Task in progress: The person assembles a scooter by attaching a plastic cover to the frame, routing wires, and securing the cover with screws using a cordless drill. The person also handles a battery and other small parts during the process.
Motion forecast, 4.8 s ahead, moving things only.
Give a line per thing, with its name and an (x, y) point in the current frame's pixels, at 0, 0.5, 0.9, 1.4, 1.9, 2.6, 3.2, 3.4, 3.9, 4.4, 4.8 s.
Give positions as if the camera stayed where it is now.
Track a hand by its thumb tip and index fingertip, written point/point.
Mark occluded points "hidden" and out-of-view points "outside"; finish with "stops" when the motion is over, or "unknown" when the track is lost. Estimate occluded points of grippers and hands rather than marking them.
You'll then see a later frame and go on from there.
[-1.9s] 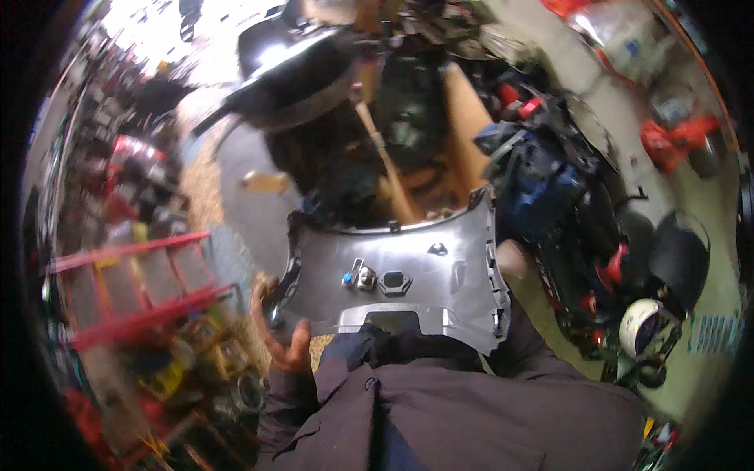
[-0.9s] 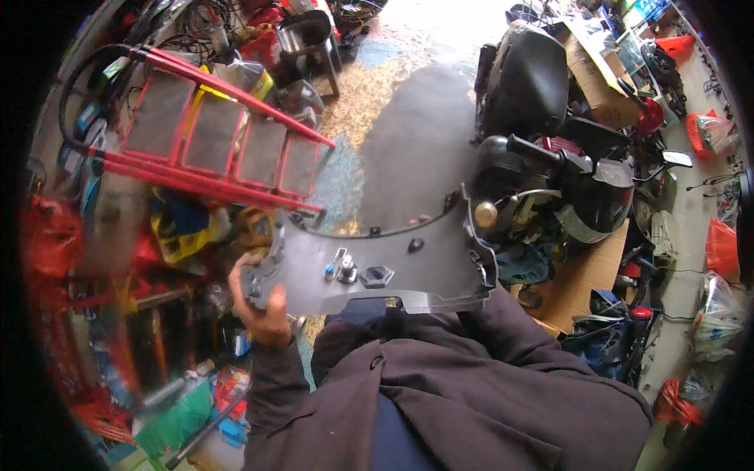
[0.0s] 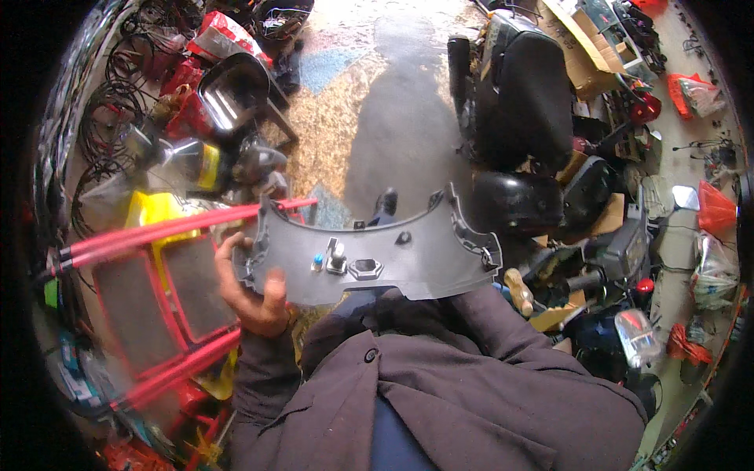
gray plastic scooter cover panel: (369, 259) (356, 96) (365, 11) outside outside outside outside outside outside outside outside
left hand: (274, 277)/(240, 235) (265, 65)/(243, 56) outside outside outside outside outside outside outside outside outside
right hand: (449, 224)/(419, 224) (437, 98)/(408, 106) (449, 29)/(432, 35) outside outside outside outside outside outside outside outside

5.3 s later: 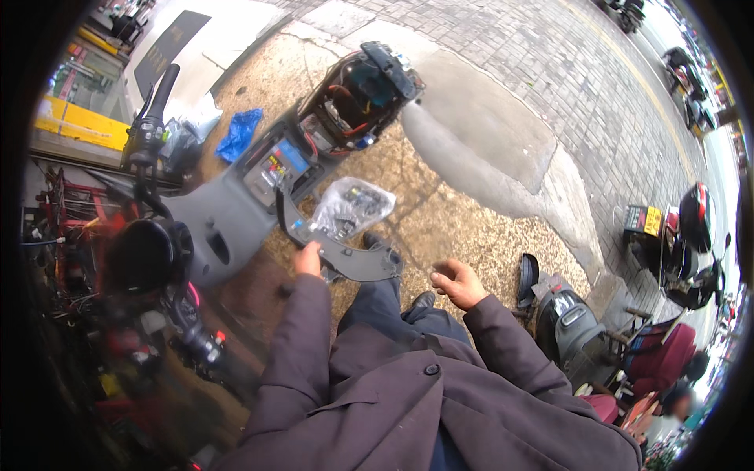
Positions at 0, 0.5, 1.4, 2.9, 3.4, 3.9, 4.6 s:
gray plastic scooter cover panel: (330, 250) (314, 208) (296, 156) (309, 141) (307, 154) (307, 151) (301, 147)
black socket connector with red cable: hidden hidden (314, 164) (319, 123) (316, 136) stops
left hand: (315, 245)/(312, 238) (298, 203)/(293, 196) (289, 160)/(286, 156) (303, 146)/(302, 142) (298, 154)/(301, 155) (295, 149)/(298, 154) (292, 141)/(295, 147)
right hand: (432, 277)/(434, 269) (382, 198)/(386, 200) (310, 167)/(313, 164) (323, 120)/(323, 122) (331, 136)/(334, 133) (349, 163)/(354, 177) (341, 167)/(344, 172)

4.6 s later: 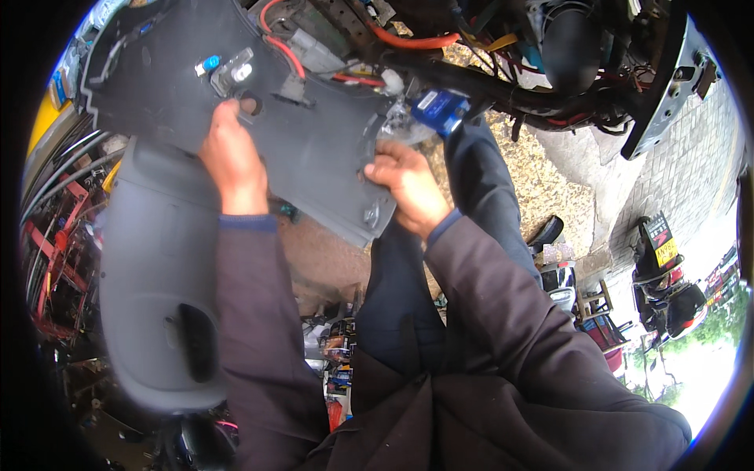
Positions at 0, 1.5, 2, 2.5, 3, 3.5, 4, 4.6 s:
gray plastic scooter cover panel: (257, 106) (254, 106) (253, 108) (260, 110) (268, 127) (265, 127) (250, 117) (246, 109)
left hand: (228, 104)/(241, 99) (214, 105)/(230, 93) (215, 107)/(233, 93) (209, 101)/(223, 88) (194, 118)/(186, 87) (203, 106)/(181, 82) (174, 101)/(201, 90) (165, 106)/(190, 93)
right hand: (367, 170)/(369, 146) (371, 109)/(365, 110) (368, 105)/(370, 101) (367, 102)/(362, 98) (393, 93)/(378, 84) (389, 90)/(381, 74) (368, 98)/(372, 74) (358, 96)/(374, 80)

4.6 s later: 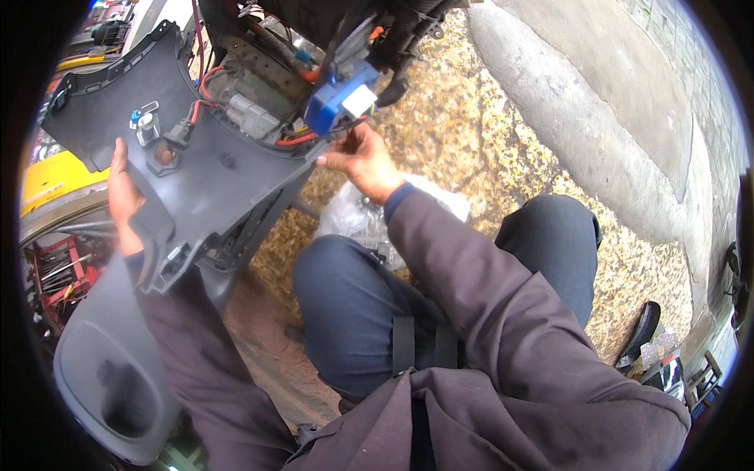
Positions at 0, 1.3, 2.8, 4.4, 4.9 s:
gray plastic scooter cover panel: (177, 155) (173, 152) (165, 146) (174, 140) (185, 142)
left hand: (123, 139)/(145, 137) (120, 142)/(151, 128) (90, 168)/(122, 151) (158, 257)/(159, 196) (154, 268)/(140, 189)
right hand: (317, 160)/(337, 141) (317, 161)/(326, 140) (313, 166)/(317, 142) (317, 154)/(324, 147) (344, 174)/(348, 158)

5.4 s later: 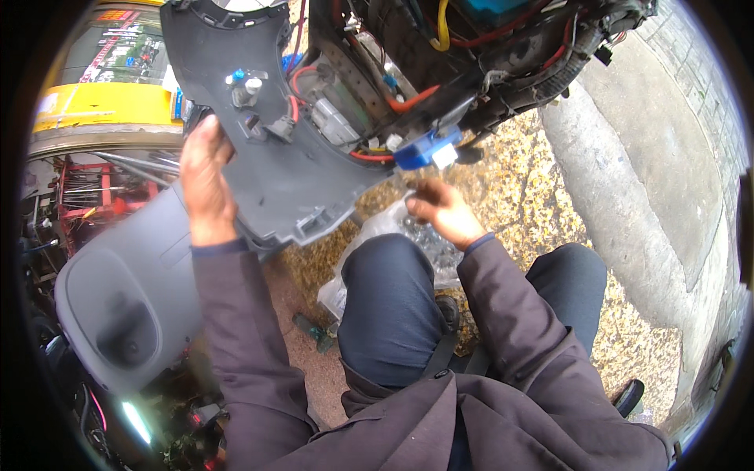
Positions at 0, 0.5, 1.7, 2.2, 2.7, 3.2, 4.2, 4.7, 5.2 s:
gray plastic scooter cover panel: (265, 135) (265, 129) (286, 130) (317, 88) (340, 65) (326, 61) (333, 64) (306, 67) (309, 65)
left hand: (202, 123)/(212, 113) (232, 84)/(237, 75) (252, 103)/(256, 86) (263, 110)/(257, 95) (250, 105)/(254, 102) (238, 101)/(254, 99) (282, 95)/(303, 103) (287, 100)/(309, 103) (286, 101)/(307, 103)
right hand: (408, 203)/(411, 188) (425, 227)/(427, 207) (368, 127)/(382, 108) (313, 41)/(312, 54) (331, 67)/(338, 77) (315, 91)/(332, 94) (276, 103)/(299, 97) (214, 86)/(229, 87) (218, 82)/(238, 93)

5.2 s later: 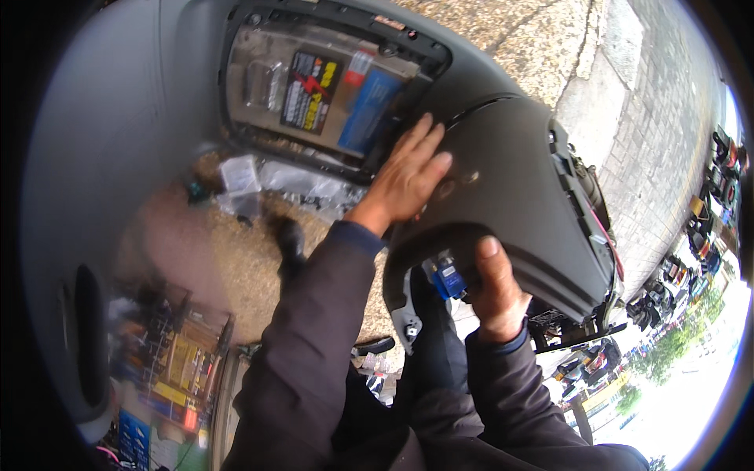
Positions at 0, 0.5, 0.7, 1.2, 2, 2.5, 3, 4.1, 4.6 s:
gray plastic scooter cover panel: (489, 194) (472, 172) (472, 172) (472, 172) (472, 172) (472, 172) hidden hidden hidden
left hand: (443, 157)/(435, 128) (307, 257)/(303, 245) (263, 256)/(260, 247) (276, 335)/(273, 323) (249, 411)/(243, 396) (155, 395)/(157, 392) (161, 397)/(163, 394) (170, 405)/(173, 401) (210, 418)/(213, 411)
right hand: (481, 242)/(464, 227) (485, 321)/(510, 287) (445, 359)/(457, 345) (360, 381)/(363, 372) (299, 442)/(302, 432) (156, 430)/(151, 419) (117, 392)/(116, 385) (133, 387)/(134, 383) (153, 388)/(153, 386)

